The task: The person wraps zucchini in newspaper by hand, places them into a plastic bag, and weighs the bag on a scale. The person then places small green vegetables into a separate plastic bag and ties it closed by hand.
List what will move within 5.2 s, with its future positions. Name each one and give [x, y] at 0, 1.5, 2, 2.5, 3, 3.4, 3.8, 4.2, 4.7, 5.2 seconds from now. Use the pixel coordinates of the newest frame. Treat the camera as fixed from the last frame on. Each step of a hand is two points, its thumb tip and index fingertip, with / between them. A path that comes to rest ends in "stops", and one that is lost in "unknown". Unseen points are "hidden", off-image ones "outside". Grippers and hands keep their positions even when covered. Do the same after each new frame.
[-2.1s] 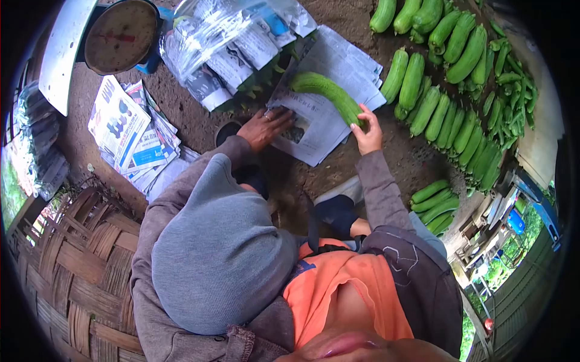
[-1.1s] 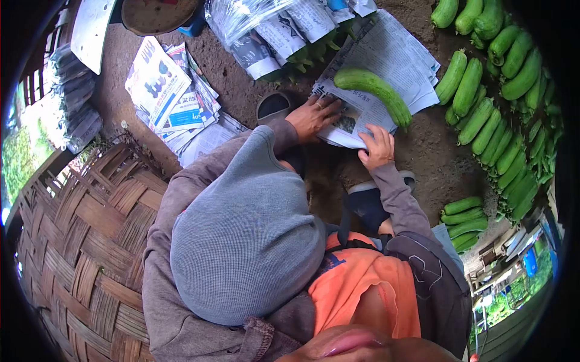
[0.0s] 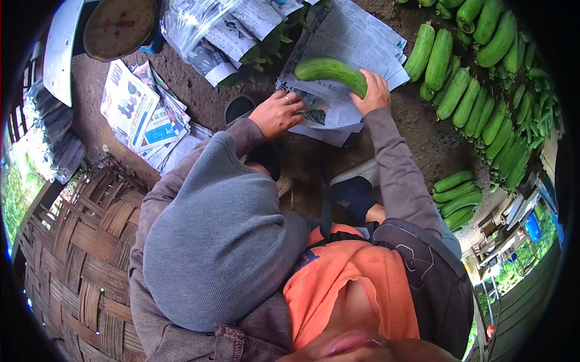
curved green zucchini: [335, 71] [308, 86] [316, 85] [370, 48] [346, 12] outside outside outside outside outside
newspaper sheet: [340, 65] [311, 89] [321, 94] [371, 53] [348, 15] outside outside outside outside outside
clear plastic bag of wrapped zucchini: [231, 32] [231, 32] [231, 32] [231, 32] [247, 1] outside outside outside outside outside
left hand: [293, 123]/[298, 118] [319, 94]/[324, 89] [319, 92]/[322, 75] [342, 67]/[354, 46] outside outside outside outside outside outside
right hand: [351, 92]/[362, 69] [320, 99]/[322, 81] [339, 88]/[349, 69] [362, 69]/[383, 35] [349, 32]/outside [319, 14]/outside [317, 12]/outside outside outside outside

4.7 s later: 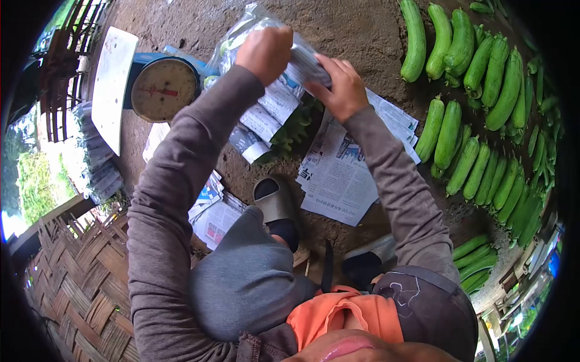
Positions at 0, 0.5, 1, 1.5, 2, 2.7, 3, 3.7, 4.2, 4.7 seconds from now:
curved green zucchini: [305, 65] [300, 51] [290, 46] [290, 46] [290, 46] [296, 67] [292, 91] [84, 29] hidden hidden
newspaper sheet: [306, 66] [301, 53] [292, 47] [292, 47] [292, 47] [298, 70] [293, 92] [78, 32] hidden hidden
clear plastic bag of wrapped zucchini: [265, 91] [264, 88] [255, 92] [255, 92] [259, 92] [255, 105] [247, 131] [77, 110] [111, 101] [86, 111]
left hand: [284, 45]/[283, 44] [291, 53]/[291, 48] [232, 137]/[218, 120] [226, 146]/[216, 132] [231, 145]/[223, 139] [219, 146]/[214, 149] [198, 168]/[194, 171] [52, 175]/[51, 176] [77, 146]/[74, 145] [70, 199]/[61, 191]
right hand: [307, 85]/[316, 56] [307, 70]/[312, 42] [310, 70]/[315, 44] [314, 38]/[302, 27] [308, 43]/[308, 39] [318, 54]/[321, 55] [325, 74]/[330, 79] [82, 4]/[87, 4] [103, 22]/[107, 20] [168, 162]/[165, 147]

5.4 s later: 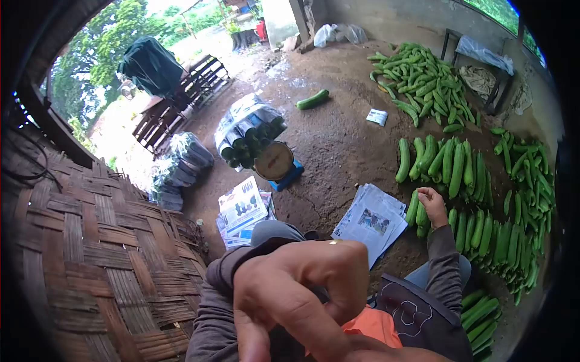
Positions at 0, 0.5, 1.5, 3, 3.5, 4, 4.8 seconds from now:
right hand: [418, 195]/[418, 191] [435, 196]/[434, 191] [447, 356]/[429, 360] unknown

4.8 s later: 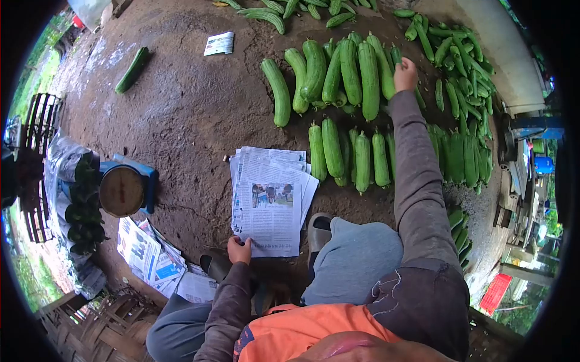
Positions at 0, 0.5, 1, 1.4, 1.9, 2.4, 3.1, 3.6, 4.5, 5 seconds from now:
long light green zucchini: [382, 65] [383, 66] [418, 72] [344, 147] [266, 198] [266, 198] [268, 196] [266, 187] [129, 172] [79, 207]
newspaper sheet with colour photo: [272, 206] [272, 211] [273, 196] [274, 189] [267, 181] [266, 185] [264, 185] [260, 180] [121, 193] [74, 220]
left hand: [249, 240]/[238, 240] [250, 242]/[249, 243] [249, 224]/[250, 222] [264, 221]/[259, 217] [258, 221]/[255, 218] [258, 221]/[254, 217] [250, 219]/[245, 211] [240, 191]/[234, 190] [107, 157]/[113, 146] [52, 192]/[49, 190]
right hand: [395, 62]/[401, 58] [383, 87]/[400, 86] [441, 111]/[440, 101] [352, 139]/[337, 126] [276, 228]/[268, 216] [286, 225]/[286, 223] [278, 218]/[284, 211] [270, 196]/[261, 192] [154, 206]/[146, 172] [87, 219]/[88, 197]

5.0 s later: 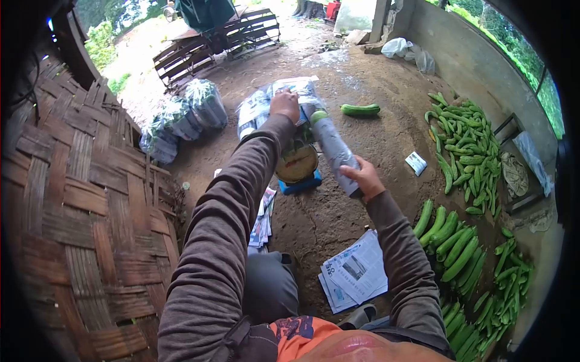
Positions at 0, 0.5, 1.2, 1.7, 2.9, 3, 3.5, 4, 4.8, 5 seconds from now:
clear plastic bag of wrapped zucchini: [275, 110] [280, 115] [279, 111] [284, 119] [284, 119] [284, 119] [284, 119] [284, 119] [289, 112] [289, 110]
long light green zucchini: [334, 152] [312, 133] [302, 114] [300, 112] hidden hidden hidden hidden [308, 108] [311, 113]
newspaper sheet with colour photo: [336, 155] [311, 132] [301, 111] [300, 109] hidden hidden hidden hidden [309, 107] [312, 111]
left hand: [301, 103]/[296, 97] [296, 94]/[297, 93] [297, 100]/[298, 99] [251, 146]/[246, 130] [261, 225]/[258, 214] [262, 226]/[259, 214] [261, 225]/[260, 213] [265, 227]/[263, 214] [287, 103]/[287, 98] [283, 100]/[286, 97]
right hand: [342, 167]/[343, 158] [314, 134]/[312, 135] [295, 127]/[307, 116] [371, 237]/[374, 222] [374, 314]/[380, 293] [375, 314]/[381, 295] [375, 316]/[380, 296] [385, 309]/[391, 288] [291, 114]/[314, 111] [297, 123]/[316, 117]

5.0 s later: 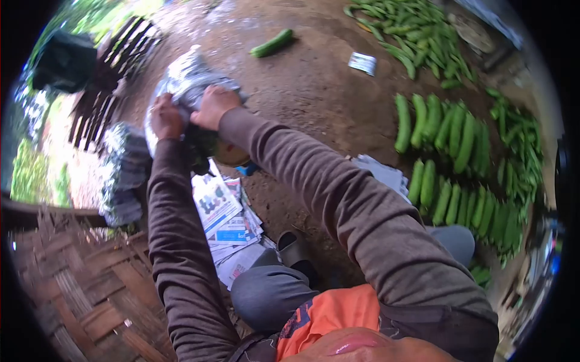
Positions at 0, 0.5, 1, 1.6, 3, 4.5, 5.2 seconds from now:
clear plastic bag of wrapped zucchini: [190, 100] [195, 110] [192, 115] stops
long light green zucchini: [207, 91] [353, 146] [372, 136] stops
newspaper sheet with colour photo: [207, 89] [353, 146] [372, 137] stops
thick green zucchini: [432, 119] [432, 119] [432, 119] [432, 119] [370, 206] [375, 200] [368, 189]
newspaper sheet with dark photo: [370, 198] [370, 198] [370, 198] [370, 198] [372, 191] [378, 185] [372, 182]
left hand: [169, 102]/[171, 95] [190, 114]/[182, 98] [308, 157]/[317, 139] [361, 231]/[371, 217] [356, 223]/[357, 220] [368, 207]/[368, 204] [355, 193]/[344, 187]
right hand: [194, 116]/[213, 93] [379, 153]/[371, 151] [386, 155]/[390, 138] [426, 134]/[426, 121] [384, 237]/[384, 227] [390, 213]/[394, 211] [379, 194]/[377, 189]

